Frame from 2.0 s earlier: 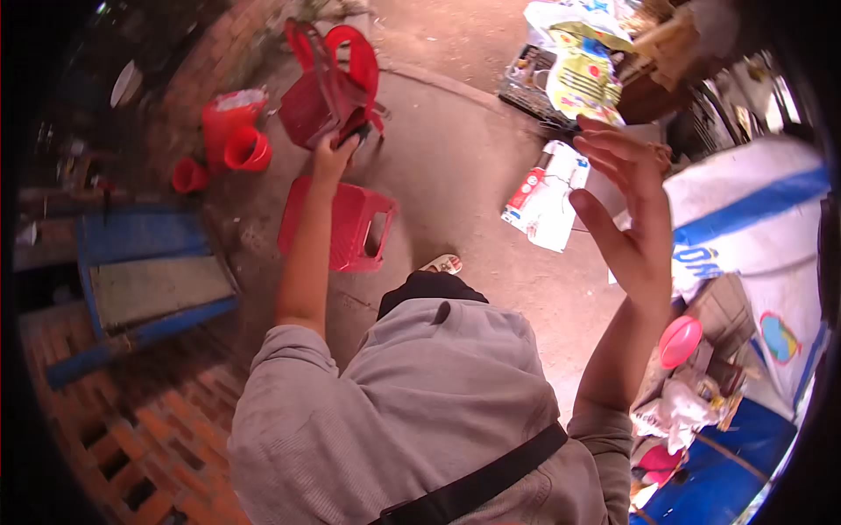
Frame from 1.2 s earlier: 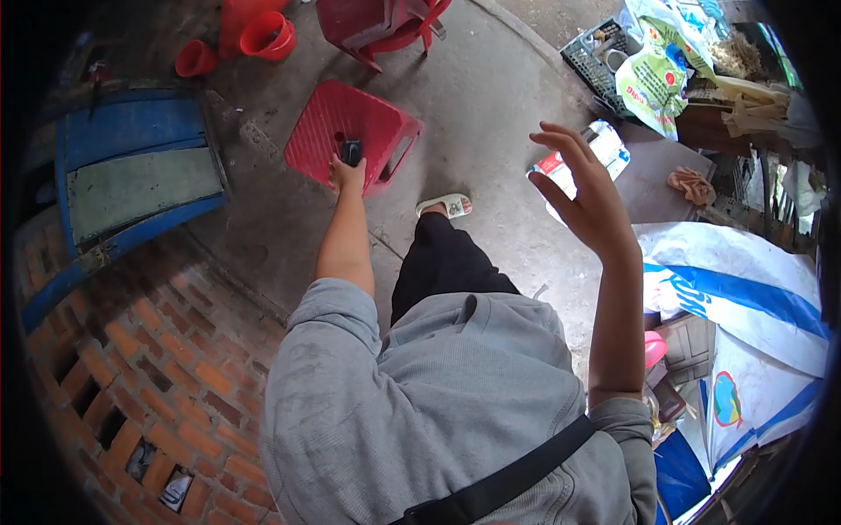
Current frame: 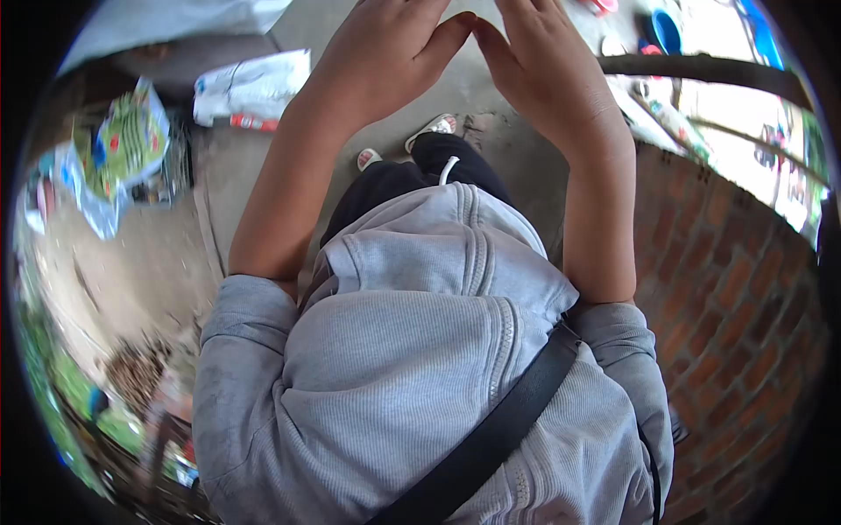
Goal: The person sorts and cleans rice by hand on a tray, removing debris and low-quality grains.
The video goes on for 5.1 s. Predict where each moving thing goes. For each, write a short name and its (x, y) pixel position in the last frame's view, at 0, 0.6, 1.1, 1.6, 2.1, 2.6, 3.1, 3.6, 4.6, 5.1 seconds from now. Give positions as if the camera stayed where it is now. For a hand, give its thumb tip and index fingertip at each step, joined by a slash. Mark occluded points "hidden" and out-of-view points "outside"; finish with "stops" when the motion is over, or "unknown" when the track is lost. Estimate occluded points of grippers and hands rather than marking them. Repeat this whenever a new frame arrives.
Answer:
left hand: (467, 23)/outside outside unknown
right hand: (494, 29)/outside outside unknown

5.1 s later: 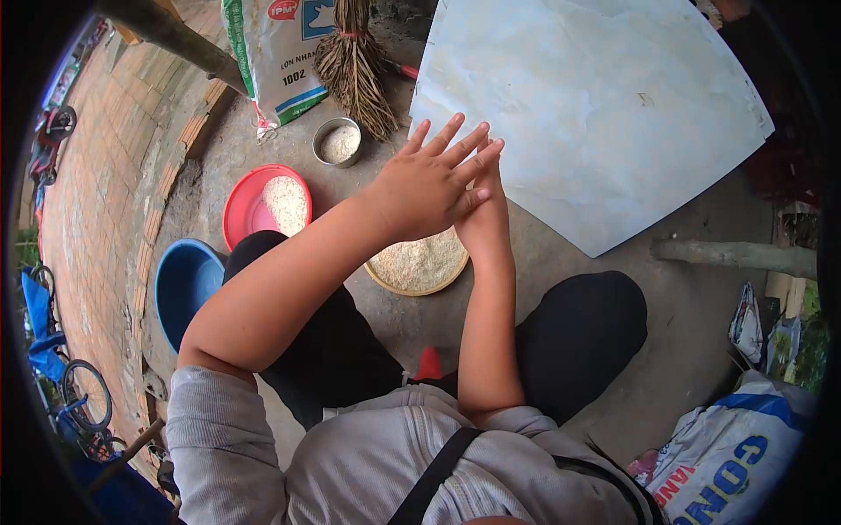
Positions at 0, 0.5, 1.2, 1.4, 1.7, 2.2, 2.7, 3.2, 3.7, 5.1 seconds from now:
round woven tray of rice: (417, 247) (417, 247) (417, 247) (417, 247) (417, 247) (417, 247) (416, 242) (421, 251) (437, 250) (467, 254)
left hand: (484, 193)/(501, 141) (518, 294)/(541, 219) (410, 231)/(414, 203) (391, 238)/(387, 215) (406, 233)/(397, 211) (434, 248)/(438, 226) (361, 225)/(359, 220) (366, 229)/(366, 227) (382, 227)/(384, 226) (409, 233)/(415, 234)
right hand: (456, 171)/(488, 133) (433, 197)/(463, 150) (487, 242)/(485, 227) (491, 239)/(489, 227) (469, 228)/(451, 217) (480, 223)/(467, 209) (474, 232)/(468, 219) (473, 247)/(476, 230) (484, 230)/(489, 235) (514, 226)/(518, 225)

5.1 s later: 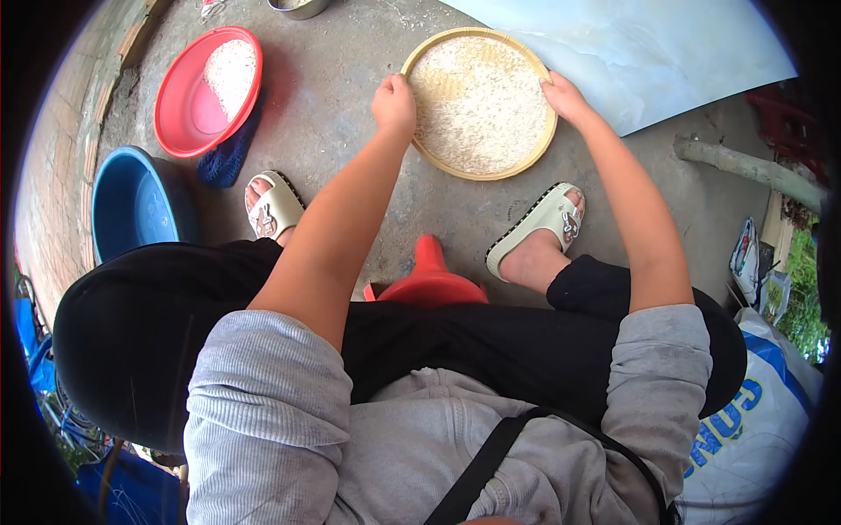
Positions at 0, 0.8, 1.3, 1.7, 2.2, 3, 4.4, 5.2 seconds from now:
round woven tray of rice: (478, 104) (461, 94) (453, 89) (440, 91) (434, 82) (429, 87) (466, 90) (470, 90)
left hand: (397, 76)/(404, 81) (379, 72)/(383, 77) (370, 68)/(373, 75) (357, 68)/(361, 76) (350, 57)/(353, 66) (345, 65)/(348, 78) (376, 63)/(383, 75) (394, 51)/(393, 65)
right hand: (537, 79)/(538, 81) (523, 68)/(526, 72) (515, 64)/(520, 68) (504, 65)/(510, 68) (500, 59)/(504, 61) (491, 59)/(497, 64) (520, 57)/(526, 61) (530, 61)/(537, 63)

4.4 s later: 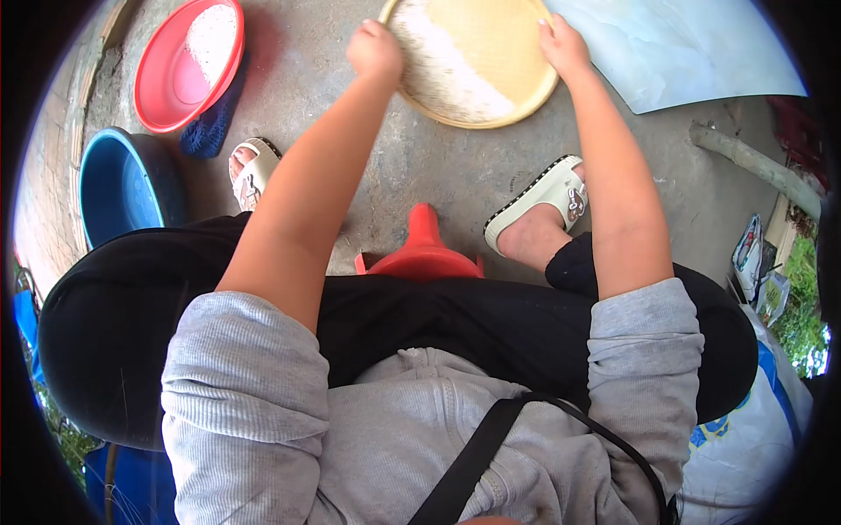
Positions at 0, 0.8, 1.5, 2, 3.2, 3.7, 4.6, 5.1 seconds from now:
round woven tray of rice: (469, 50) (474, 50) (468, 56) (430, 64) (477, 40) (488, 34) (491, 32) (481, 37)
left hand: (367, 19)/(376, 32) (388, 7)/(388, 22) (392, 25)/(384, 36) (354, 41)/(348, 53) outside/(397, 9) (318, 59)/(308, 51) (356, 65)/(342, 41) (373, 126)/(390, 110)
right hand: (532, 19)/(538, 24) (543, 24)/(550, 27) (539, 28)/(549, 31) (495, 30)/(503, 27) (558, 23)/(557, 23) (568, 39)/(565, 48) (568, 50)/(560, 56) (559, 46)/(555, 53)

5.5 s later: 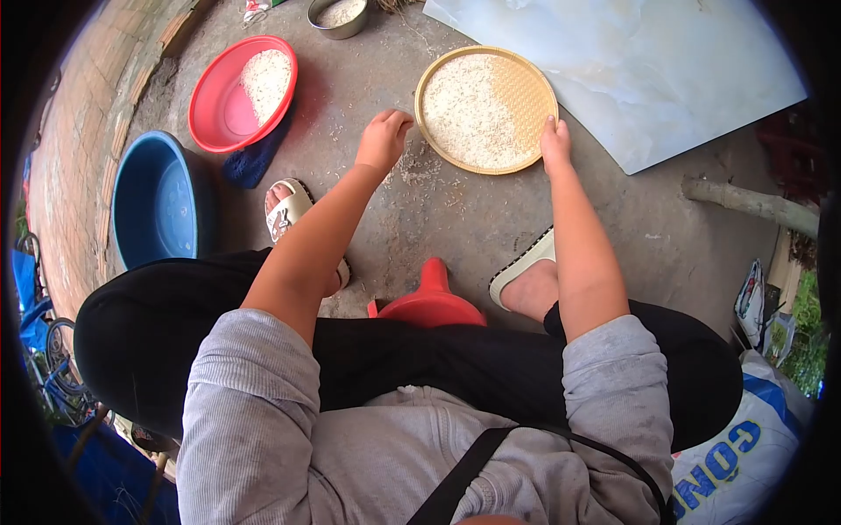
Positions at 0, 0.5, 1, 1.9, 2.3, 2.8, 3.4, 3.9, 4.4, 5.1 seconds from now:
round woven tray of rice: (486, 110) (483, 103) (397, 57) (342, 28) (351, 32) (358, 42) (417, 95) (417, 107) (428, 121) (445, 125)
left hand: (409, 123)/(409, 118) (408, 97)/(389, 95) (325, 58)/(337, 64) (272, 53)/(286, 51) (281, 52)/(295, 51) (291, 60)/(305, 60) (351, 77)/(368, 84) (334, 73)/(363, 91) (353, 84)/(375, 104) (376, 101)/(376, 100)
right hand: (550, 116)/(545, 123) (550, 104)/(539, 106) (502, 76)/(474, 73) (460, 109)/(470, 81) (442, 122)/(453, 94) (445, 166)/(438, 159) (462, 72)/(454, 59) (500, 94)/(492, 94) (505, 111)/(501, 117) (512, 117)/(514, 115)

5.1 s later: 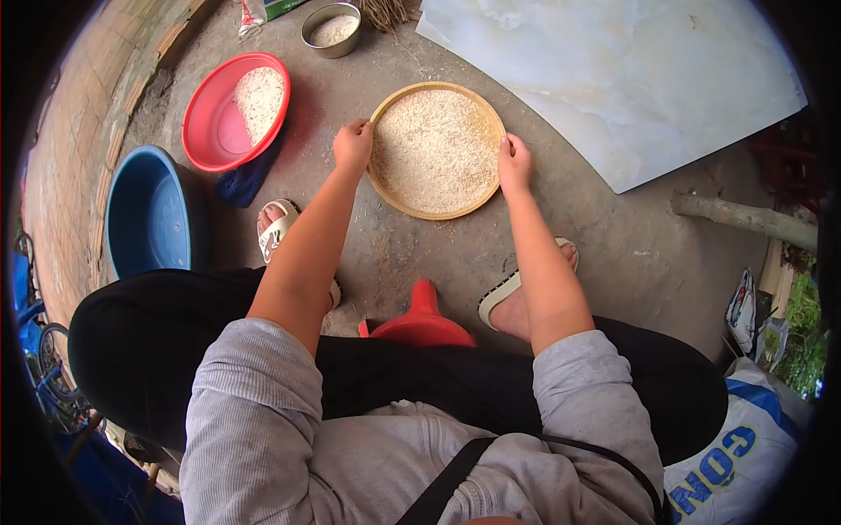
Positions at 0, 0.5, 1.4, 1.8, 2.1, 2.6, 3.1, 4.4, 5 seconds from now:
round woven tray of rice: (435, 150) (459, 137) (403, 135) (433, 148) stops
left hand: (368, 123)/(367, 121) (386, 102)/(391, 106) (332, 108)/(338, 109) (367, 118)/(365, 120) (396, 111)/(400, 100) (445, 175)/(447, 170) (458, 128)/(463, 129) (442, 164)/(452, 157) (460, 154)/(466, 137)
right hand: (502, 140)/(504, 137) (528, 120)/(522, 118) (476, 116)/(473, 109) (499, 139)/(501, 140) (494, 139)/(498, 146) (493, 141)/(498, 145) (462, 115)/(447, 117) (502, 119)/(483, 125) (502, 119)/(485, 122)

